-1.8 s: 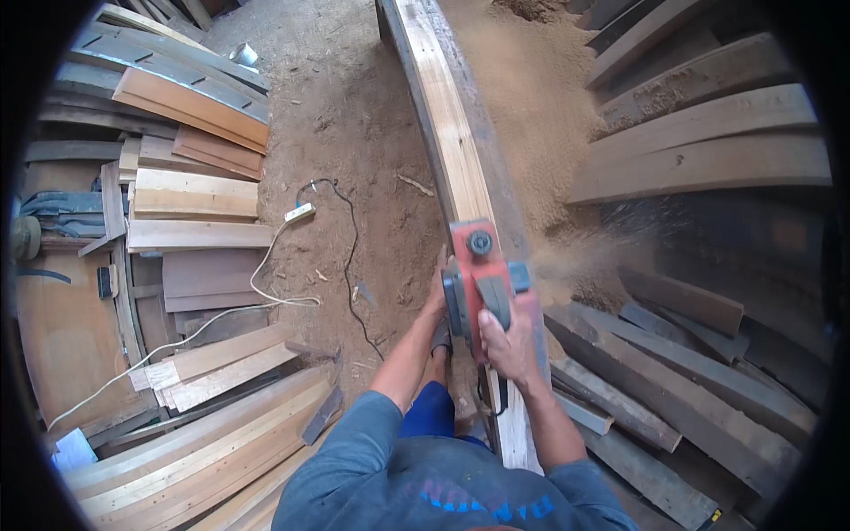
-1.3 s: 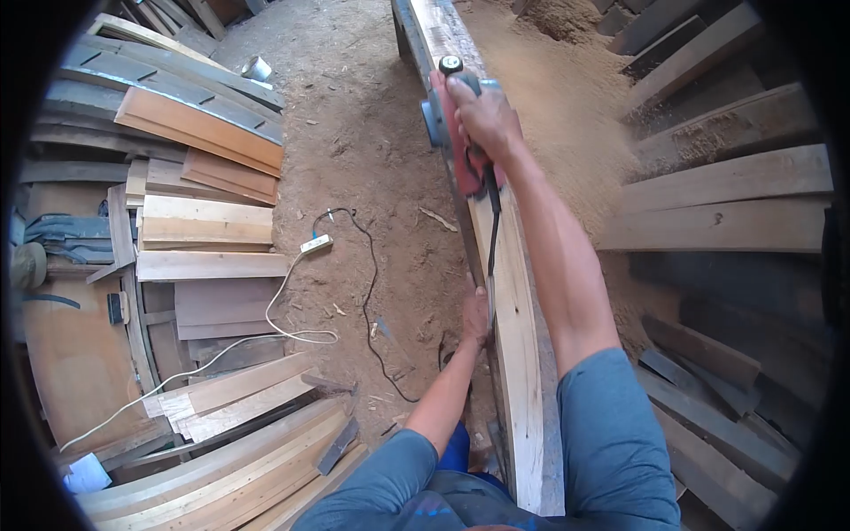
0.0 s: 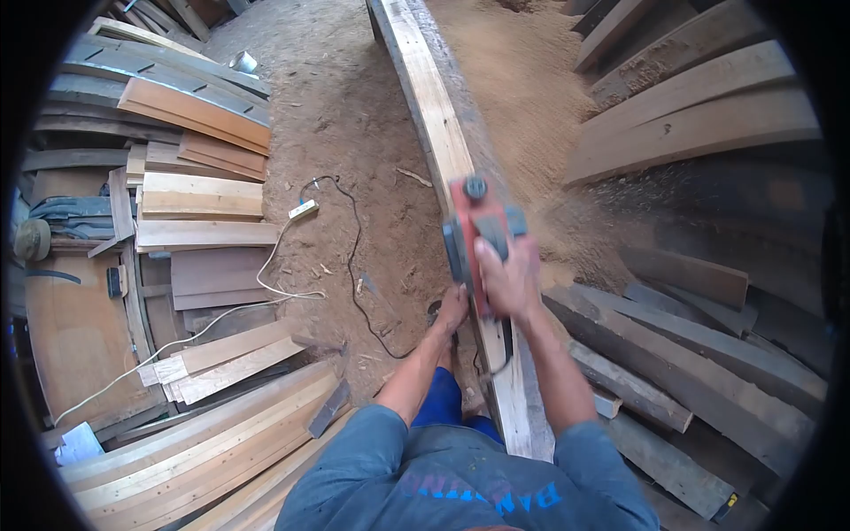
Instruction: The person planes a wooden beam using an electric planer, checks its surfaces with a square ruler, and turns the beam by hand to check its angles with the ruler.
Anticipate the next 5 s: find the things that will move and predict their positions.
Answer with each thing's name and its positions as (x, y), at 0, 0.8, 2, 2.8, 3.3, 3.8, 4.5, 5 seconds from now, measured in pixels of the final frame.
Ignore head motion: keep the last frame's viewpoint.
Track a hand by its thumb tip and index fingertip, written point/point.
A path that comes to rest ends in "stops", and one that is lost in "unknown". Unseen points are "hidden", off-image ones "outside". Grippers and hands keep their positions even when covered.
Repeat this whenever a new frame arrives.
red electric planer: (482, 242) (508, 323) (430, 95) (473, 257) (408, 69) (422, 90) (526, 438) (503, 288)
long pale wooden beam: (452, 162) (471, 231) (445, 163) (443, 137) (435, 134) (453, 178) (486, 270) (480, 265)
left hand: (467, 286)/(470, 279) (466, 280)/(465, 272) (457, 328)/(462, 330) (440, 187)/(451, 182) (436, 183)/(447, 181) (439, 191)/(445, 185) (478, 333)/(475, 321) (467, 333)/(461, 319)
right hand: (483, 241)/(483, 234) (514, 338)/(520, 311) (422, 59)/(431, 84) (475, 298)/(480, 283) (399, 39)/(405, 62) (413, 63)/(423, 83) (522, 469)/(528, 449) (511, 291)/(506, 282)

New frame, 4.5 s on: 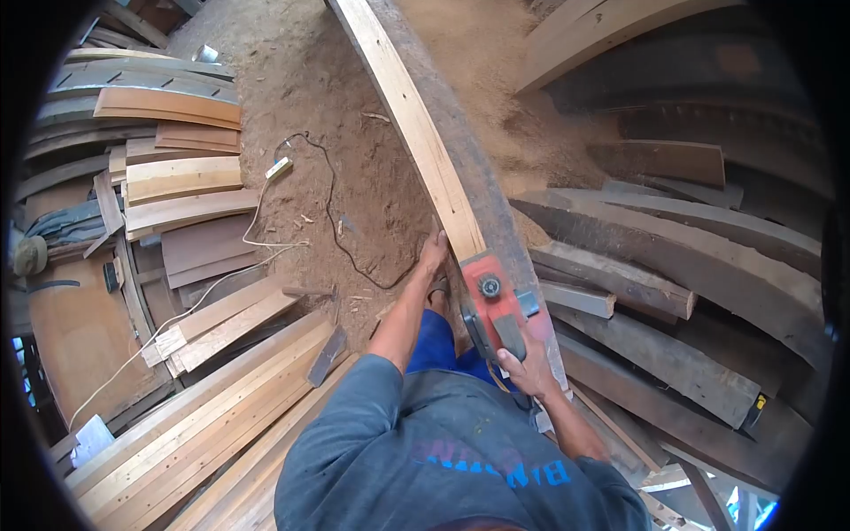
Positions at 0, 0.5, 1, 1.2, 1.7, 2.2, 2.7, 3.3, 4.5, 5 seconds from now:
red electric planer: (501, 316) (434, 148) (573, 333) (574, 376) (555, 397) (539, 394) stops
long pale wooden beam: (425, 146) (411, 132) (461, 193) (492, 232) (491, 231) (449, 226) (408, 185) (554, 233) (376, 165) (332, 415)
metal square ruler with black handle: (347, 223) (347, 223) (347, 223) (347, 223) (347, 223) (347, 223) (347, 223) (347, 223) (417, 333) (465, 357)
left hand: (444, 231)/(442, 223) (430, 228)/(425, 219) (461, 224)/(449, 219) (464, 229)/(447, 231) (456, 231)/(440, 232) (467, 246)/(449, 228) (388, 304)/(382, 300) (374, 268)/(368, 262) (423, 331)/(428, 321) (474, 358)/(491, 349)
right hand: (500, 350)/(505, 331) (432, 134)/(434, 137) (570, 341)/(576, 316) (568, 384)/(568, 372) (555, 406)/(551, 402) (532, 333)/(553, 304) (464, 282)/(486, 252) (475, 280)/(505, 256) (486, 361)/(516, 330) (491, 435)/(531, 403)

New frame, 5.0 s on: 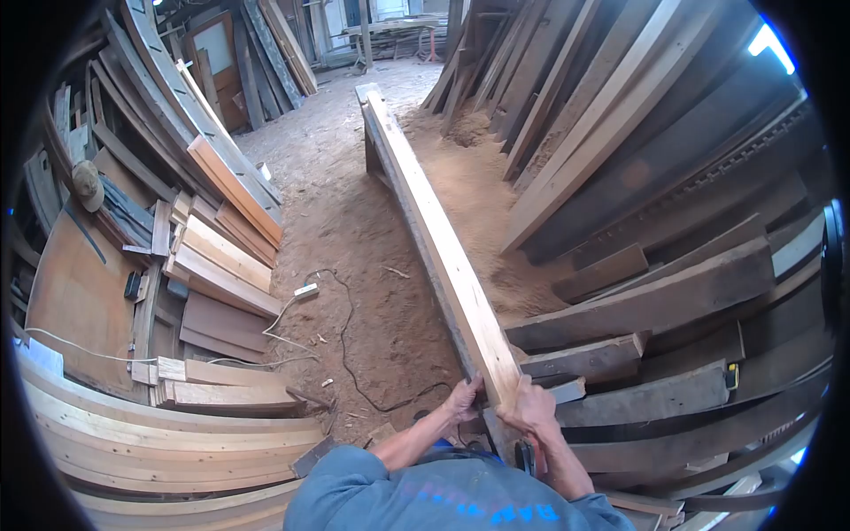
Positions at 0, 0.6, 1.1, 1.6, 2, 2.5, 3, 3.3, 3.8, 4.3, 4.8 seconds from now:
long pale wooden beam: (449, 252) (473, 191) (482, 181) (477, 180) (465, 206) (454, 217) (444, 210) (445, 205) (480, 179) (481, 156) (456, 185)
metal square ruler with black handle: (471, 388) (447, 276) (337, 249) (338, 120) (469, 141) (470, 155) (435, 131) (436, 132) (356, 126) (429, 282) (428, 261)
left hand: (481, 372)/(492, 373) (450, 273)/(484, 265) (329, 276)/(325, 265) (312, 211)/(307, 204) (418, 182)/(416, 176) (414, 195)/(413, 191) (389, 155)/(389, 154) (391, 157)/(393, 155) (335, 187)/(334, 186) (415, 257)/(438, 240) (465, 265)/(499, 231)
right hand: (501, 410)/(527, 387) (519, 334)/(610, 273) (529, 300)/(620, 221) (520, 315)/(611, 244) (487, 349)/(559, 297) (474, 368)/(541, 326) (466, 379)/(508, 358) (476, 366)/(470, 353) (534, 318)/(619, 249) (550, 280)/(638, 210) (572, 314)/(584, 200)

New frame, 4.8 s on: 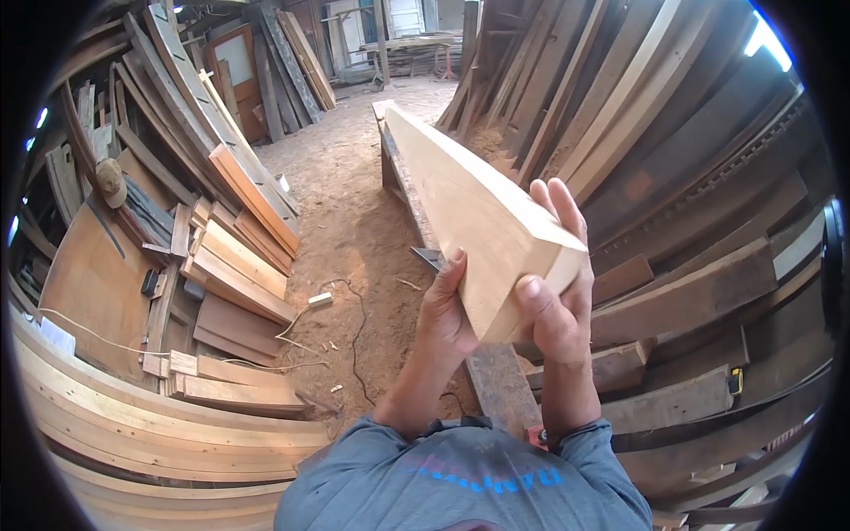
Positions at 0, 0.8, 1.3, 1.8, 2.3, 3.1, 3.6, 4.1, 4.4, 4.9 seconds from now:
red electric planer: (538, 437) (538, 437) (538, 437) (538, 437) (538, 437) (538, 437) (542, 439) (554, 433) (544, 409) (511, 404)
long pale wooden beam: (458, 192) (435, 194) (430, 196) (447, 215) (439, 234) (460, 289) (466, 301) (477, 319) (471, 304) (471, 304)
metal square ruler with black handle: (430, 259) (376, 255) (368, 261) (392, 283) (408, 321) (391, 368) (444, 359) (487, 419) (466, 438) (433, 466)
left hand: (454, 250)/(489, 226) (401, 230)/(444, 205) (390, 255)/(425, 215) (412, 299)/(431, 256) (433, 326)/(467, 312) (392, 379)/(388, 380) (462, 360)/(442, 357) (505, 422)/(484, 418) (477, 444)/(464, 437) (444, 469)/(432, 472)
right hand: (533, 278)/(553, 191) (501, 293)/(553, 230) (497, 304)/(529, 231) (492, 333)/(532, 256) (482, 382)/(515, 301) (495, 417)/(514, 398) (546, 455)/(562, 446) (548, 447)/(549, 442) (546, 427)/(538, 431) (511, 428)/(510, 429)

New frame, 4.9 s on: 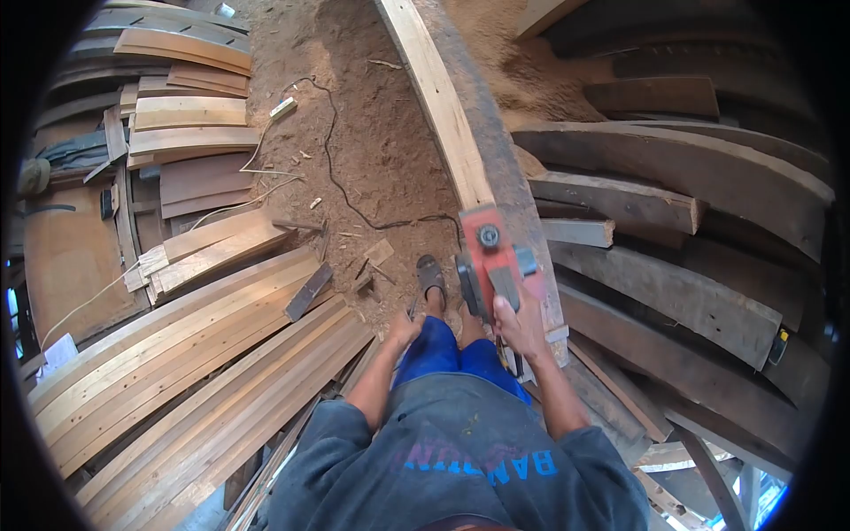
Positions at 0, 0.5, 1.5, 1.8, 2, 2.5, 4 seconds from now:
red electric planer: (495, 272) (459, 133) (450, 82) (459, 104) (482, 154) (507, 261) (451, 120)
metal square ruler with black handle: (410, 309) (387, 286) (386, 276) (392, 277) (399, 275) (427, 272) (384, 265)
left hand: (423, 315)/(412, 317) (410, 299)/(398, 299) (409, 290)/(392, 283) (415, 292)/(394, 282) (424, 284)/(405, 276) (442, 277)/(424, 266) (407, 274)/(391, 267)
right hand: (496, 300)/(498, 290) (457, 110)/(468, 144) (443, 51)/(444, 74) (460, 79)/(453, 90) (489, 148)/(487, 160) (514, 292)/(513, 286) (448, 110)/(453, 120)

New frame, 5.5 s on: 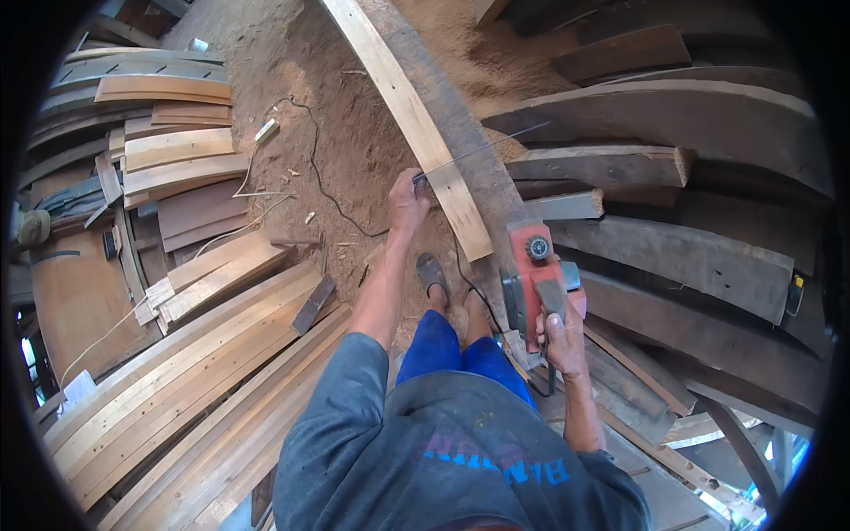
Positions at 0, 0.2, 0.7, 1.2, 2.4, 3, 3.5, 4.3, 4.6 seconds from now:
red electric planer: (539, 283) (510, 279) (460, 242) (367, 83) (546, 320) (517, 291) (469, 267) (359, 82) (400, 102)
metal square ruler with black handle: (471, 153) (446, 153) (340, 209) (334, 216) (449, 191) (485, 203) (357, 202) (330, 220) (339, 205)
left hand: (420, 179)/(421, 173) (410, 188)/(409, 183) (334, 265)/(330, 262) (328, 273)/(327, 272) (431, 201)/(432, 197) (442, 223)/(443, 219) (352, 257)/(351, 256) (327, 275)/(327, 274) (330, 261)/(331, 259)
right hand: (547, 315)/(539, 306) (516, 310)/(510, 299) (464, 269)/(469, 269) (357, 53)/(365, 73) (549, 332)/(547, 340) (524, 327)/(522, 310) (475, 297)/(480, 292) (352, 53)/(363, 74) (413, 72)/(408, 91)

